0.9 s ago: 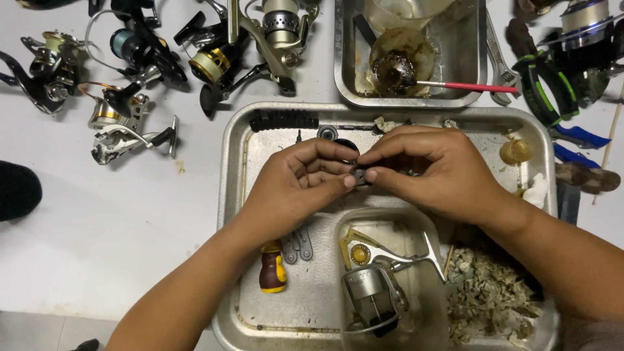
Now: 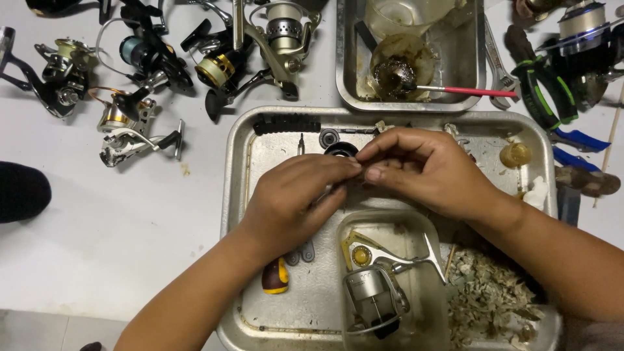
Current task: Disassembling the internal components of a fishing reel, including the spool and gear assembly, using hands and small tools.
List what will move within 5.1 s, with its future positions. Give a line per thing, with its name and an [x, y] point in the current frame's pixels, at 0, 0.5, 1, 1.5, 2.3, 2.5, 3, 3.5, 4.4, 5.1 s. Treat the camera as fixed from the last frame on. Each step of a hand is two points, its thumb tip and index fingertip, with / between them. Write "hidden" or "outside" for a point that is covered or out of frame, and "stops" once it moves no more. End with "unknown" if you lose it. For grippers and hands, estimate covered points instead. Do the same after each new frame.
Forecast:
small round metal gear: [359, 174] [364, 179] [360, 172] [358, 169] [344, 163] [348, 162] [352, 164] stops
thin wooden stick: hidden hidden hidden hidden [410, 211] [428, 181] [413, 138] [395, 165] [393, 174] [395, 177]
left hand: [351, 189]/[356, 172] [351, 184]/[342, 175] [347, 179]/[358, 172] [347, 172]/[353, 171] [333, 163]/[338, 163] [336, 163]/[343, 165] [342, 166]/[350, 168] stops
right hand: [369, 180]/[358, 160] [371, 197]/[362, 159] [368, 186]/[364, 153] [376, 176]/[370, 147] [421, 218]/[436, 220] [442, 191]/[450, 196] [393, 152]/[408, 139] [374, 175]/[385, 160] [365, 179]/[371, 164] [367, 186]/[370, 168]

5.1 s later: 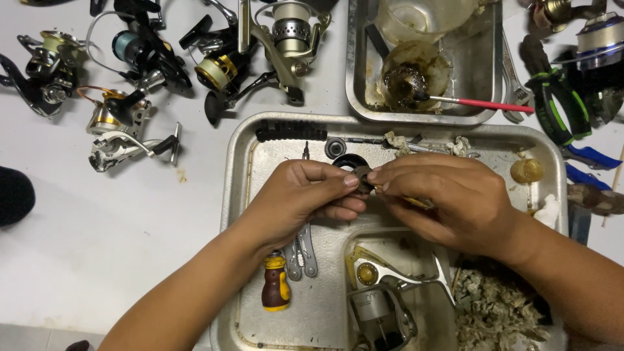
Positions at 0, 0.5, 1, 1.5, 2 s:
thin wooden stick: [411, 200] [412, 181] [408, 186] stops
right hand: [381, 207]/[386, 189] [390, 192]/[400, 175] [381, 194]/[390, 178] stops

